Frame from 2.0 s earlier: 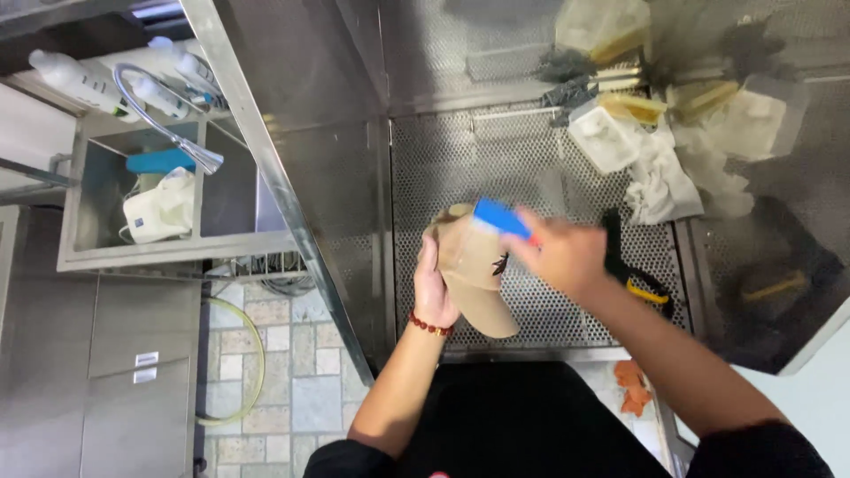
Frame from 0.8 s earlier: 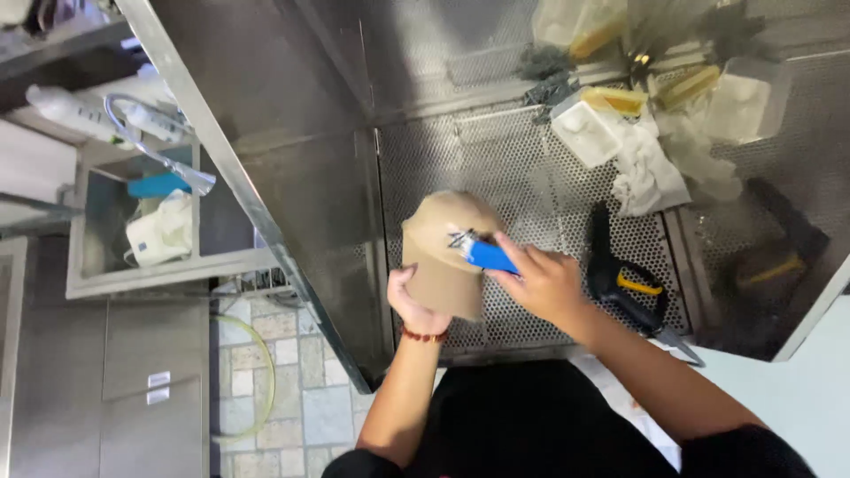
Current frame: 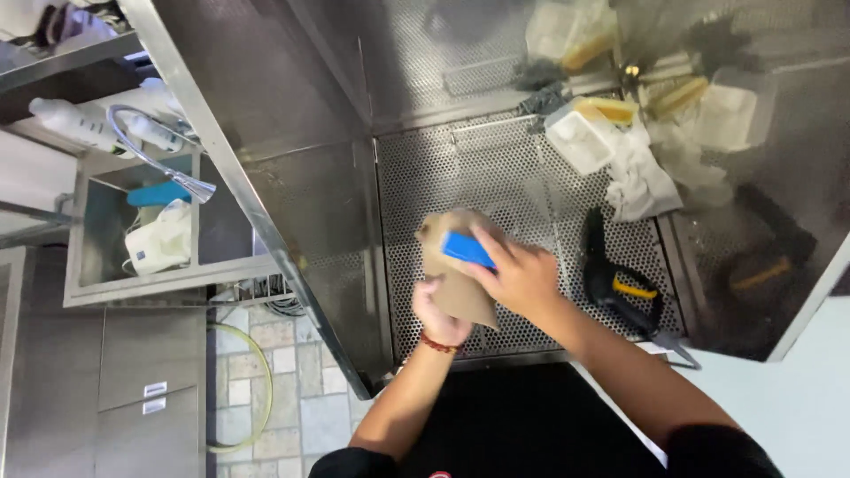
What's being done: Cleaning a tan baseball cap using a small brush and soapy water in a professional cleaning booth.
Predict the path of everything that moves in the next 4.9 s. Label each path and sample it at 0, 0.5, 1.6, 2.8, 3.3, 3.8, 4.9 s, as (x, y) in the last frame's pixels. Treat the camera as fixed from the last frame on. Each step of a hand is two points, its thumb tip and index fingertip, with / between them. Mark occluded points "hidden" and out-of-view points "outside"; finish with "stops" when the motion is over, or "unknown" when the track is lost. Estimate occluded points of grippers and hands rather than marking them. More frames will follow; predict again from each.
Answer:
tan baseball cap: (456, 266) (464, 265) (496, 247) (482, 235) (489, 245) (489, 242) (479, 230)
blue scrub brush: (471, 251) (488, 267) (539, 223) (539, 219) (521, 198) (506, 220) (526, 212)
left hand: (424, 280)/(446, 253) (429, 284)/(454, 253) (465, 271)/(491, 232) (481, 291)/(491, 243) (485, 297)/(493, 250) (501, 303)/(510, 219) (446, 262)/(467, 211)
right hand: (474, 274)/(481, 234) (484, 286)/(494, 248) (529, 238)/(550, 206) (545, 245)/(531, 203) (519, 192)/(552, 184) (515, 187)/(547, 179) (527, 198)/(547, 196)

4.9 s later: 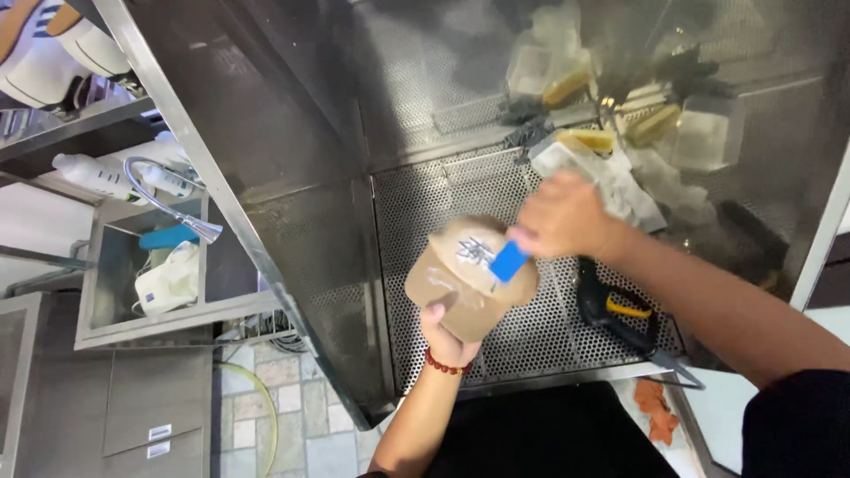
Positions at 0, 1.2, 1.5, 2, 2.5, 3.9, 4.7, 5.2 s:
tan baseball cap: (469, 275) (437, 268) (440, 262) (448, 264) (450, 248) (447, 257) (432, 266) (435, 272)
blue scrub brush: (511, 258) (461, 281) (470, 278) (513, 273) (480, 292) (498, 271) (464, 290) (485, 256)
left hand: (437, 307)/(458, 257) (410, 303)/(427, 261) (391, 294)/(420, 255) (392, 291)/(429, 252) (405, 285)/(430, 246) (399, 282)/(428, 254) (431, 279)/(454, 265) (461, 304)/(461, 288)
right hand: (512, 244)/(530, 242) (473, 279)/(504, 285) (479, 281)/(511, 285) (505, 282)/(543, 282) (485, 289)/(518, 291) (515, 261)/(527, 275) (492, 265)/(505, 277) (501, 241)/(519, 264)

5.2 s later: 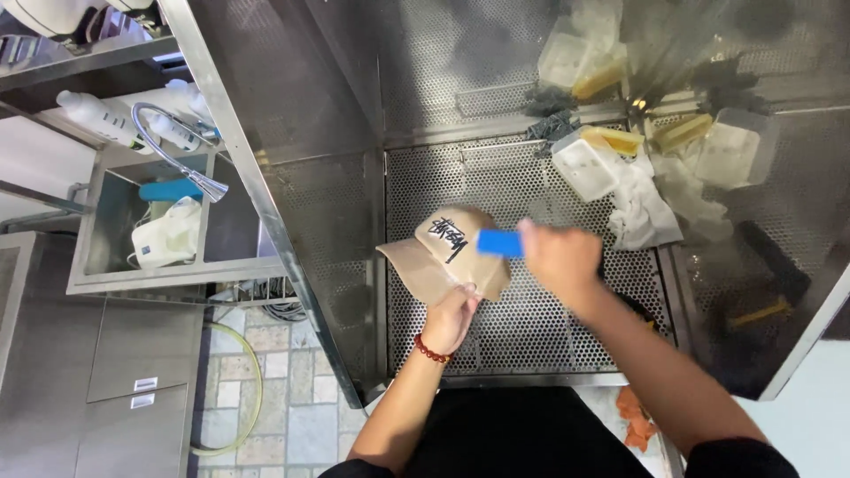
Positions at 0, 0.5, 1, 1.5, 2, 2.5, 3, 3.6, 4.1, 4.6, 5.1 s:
tan baseball cap: (446, 254) (452, 261) (448, 270) (453, 284) (456, 272) (495, 286) (467, 281) (450, 269) (457, 269) (437, 270) (447, 277)
blue scrub brush: (502, 243) (517, 234) (505, 254) (487, 257) (551, 253) (560, 280) (591, 160) (600, 153) (492, 270) (476, 254) (488, 263)
left hand: (469, 288)/(471, 272) (469, 305)/(471, 277) (392, 306)/(448, 253) (457, 292)/(456, 268) (444, 303)/(455, 264) (456, 289)/(476, 278) (455, 289)/(461, 276) (447, 294)/(449, 273) (454, 286)/(462, 264) (441, 277)/(463, 264) (454, 284)/(466, 266)
right hand: (520, 229)/(535, 254) (535, 225)/(548, 251) (516, 264)/(507, 284) (484, 281)/(516, 277) (537, 272)/(533, 280) (525, 301)/(542, 304) (584, 178)/(604, 170) (591, 169)/(610, 171) (497, 255)/(525, 249) (485, 234)/(509, 248) (498, 239)/(516, 261)

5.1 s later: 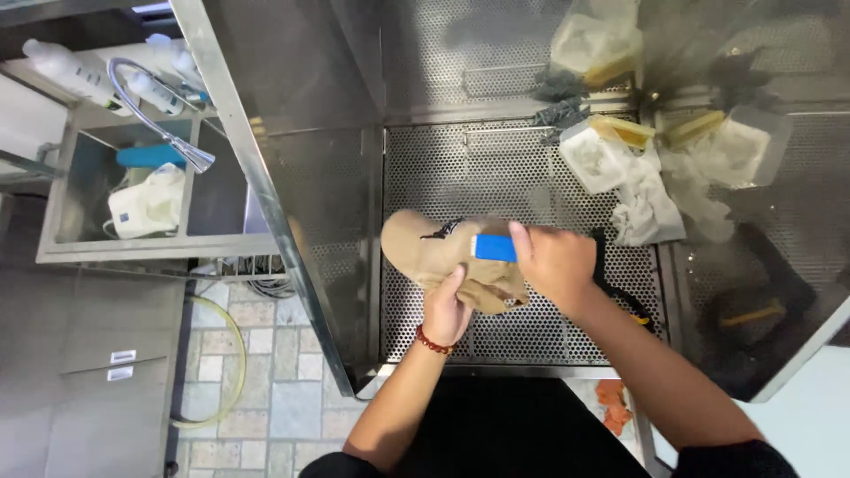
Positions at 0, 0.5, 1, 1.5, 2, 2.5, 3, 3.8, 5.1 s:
tan baseball cap: (452, 260) (446, 257) (452, 251) (462, 253) (432, 238) (432, 231) (433, 230) (459, 247) (471, 264)
blue scrub brush: (497, 248) (474, 253) (477, 257) (517, 216) (506, 246) (481, 254) (500, 281) (490, 297) (608, 144)
left hand: (459, 267)/(472, 249) (461, 269)/(474, 256) (436, 256)/(468, 244) (445, 257)/(458, 233) (420, 255)/(445, 230) (434, 288)/(445, 239) (418, 253)/(430, 223) (432, 268)/(448, 239) (453, 281)/(459, 260)
right hand: (509, 223)/(525, 248) (497, 235)/(511, 248) (470, 259)/(489, 227) (518, 214)/(545, 227) (497, 267)/(515, 249) (478, 275)/(507, 271) (494, 293)/(522, 291) (495, 311)/(514, 302) (600, 156)/(619, 154)

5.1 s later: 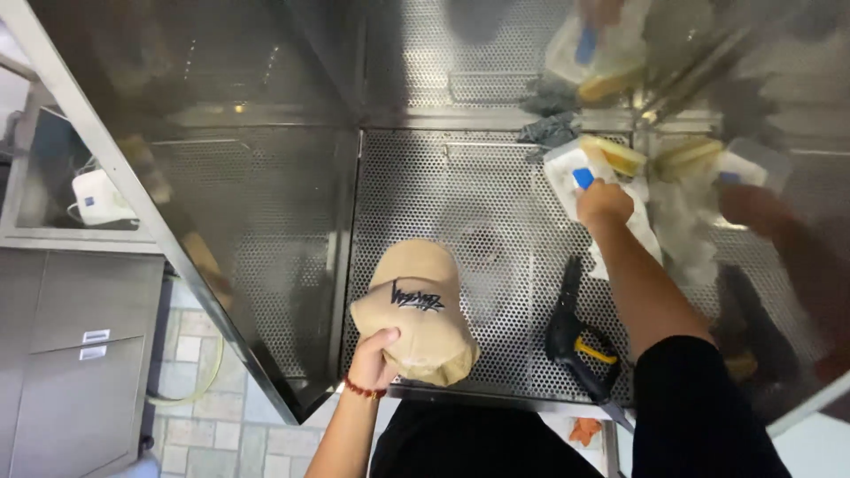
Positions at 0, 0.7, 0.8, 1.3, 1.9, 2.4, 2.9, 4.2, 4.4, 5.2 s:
tan baseball cap: (416, 312) (388, 279) (391, 282) (396, 308) (399, 305) (389, 299) (395, 316) (401, 316) (403, 316) (397, 312)
blue scrub brush: (584, 179) (513, 224) (460, 281) (411, 314) (421, 301) (442, 294) (407, 342) (430, 286) (471, 255) (408, 371)
left hand: (393, 331)/(405, 305) (398, 324)/(382, 286) (400, 322)/(386, 288) (398, 316)/(396, 294) (399, 315)/(393, 288) (390, 319)/(385, 293) (396, 322)/(395, 300) (398, 327)/(398, 302) (393, 346)/(392, 310) (405, 316)/(409, 297)
right hand: (575, 191)/(596, 190) (518, 225)/(531, 215) (465, 265)/(489, 258) (418, 278)/(442, 281) (418, 280)/(441, 281) (454, 266)/(475, 280) (422, 294)/(451, 294) (433, 265)/(462, 264) (477, 224)/(507, 230) (428, 315)/(443, 305)

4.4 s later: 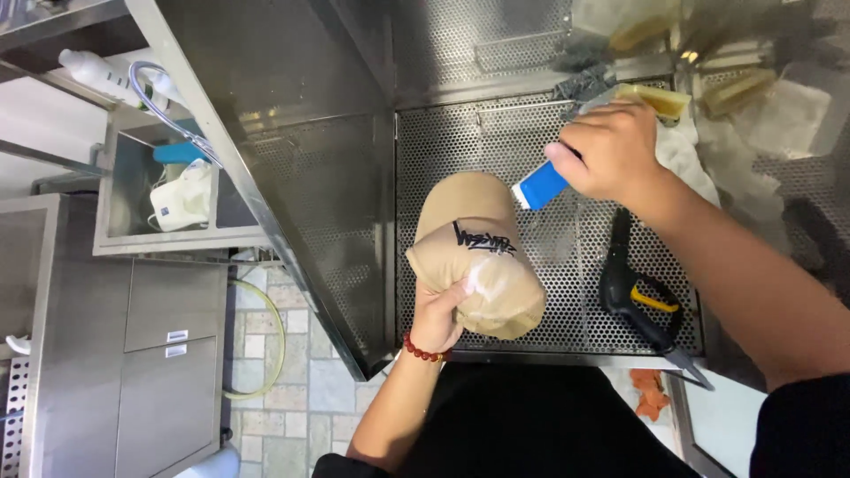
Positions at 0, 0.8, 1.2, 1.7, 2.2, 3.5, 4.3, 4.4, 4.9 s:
tan baseball cap: (475, 256) (469, 254) (479, 259) (467, 249) (476, 274) (470, 263) (470, 268) (469, 254) (437, 256)
blue scrub brush: (541, 186) (491, 299) (508, 215) (485, 246) (528, 226) (528, 260) (480, 248) (499, 252) (545, 241)
left hand: (469, 284)/(464, 252) (477, 256)/(479, 240) (457, 247)/(466, 229) (462, 270)/(459, 232) (430, 268)/(450, 229) (445, 262)/(470, 233) (443, 258)/(470, 236) (436, 255)/(463, 229) (392, 251)/(422, 218)
right hand: (545, 153)/(576, 156) (504, 244)/(519, 232) (509, 198)/(536, 198) (498, 213)/(521, 229) (529, 240)/(523, 234) (541, 266)/(551, 258) (517, 249)/(521, 249) (528, 252)/(530, 251) (544, 260)/(553, 255)

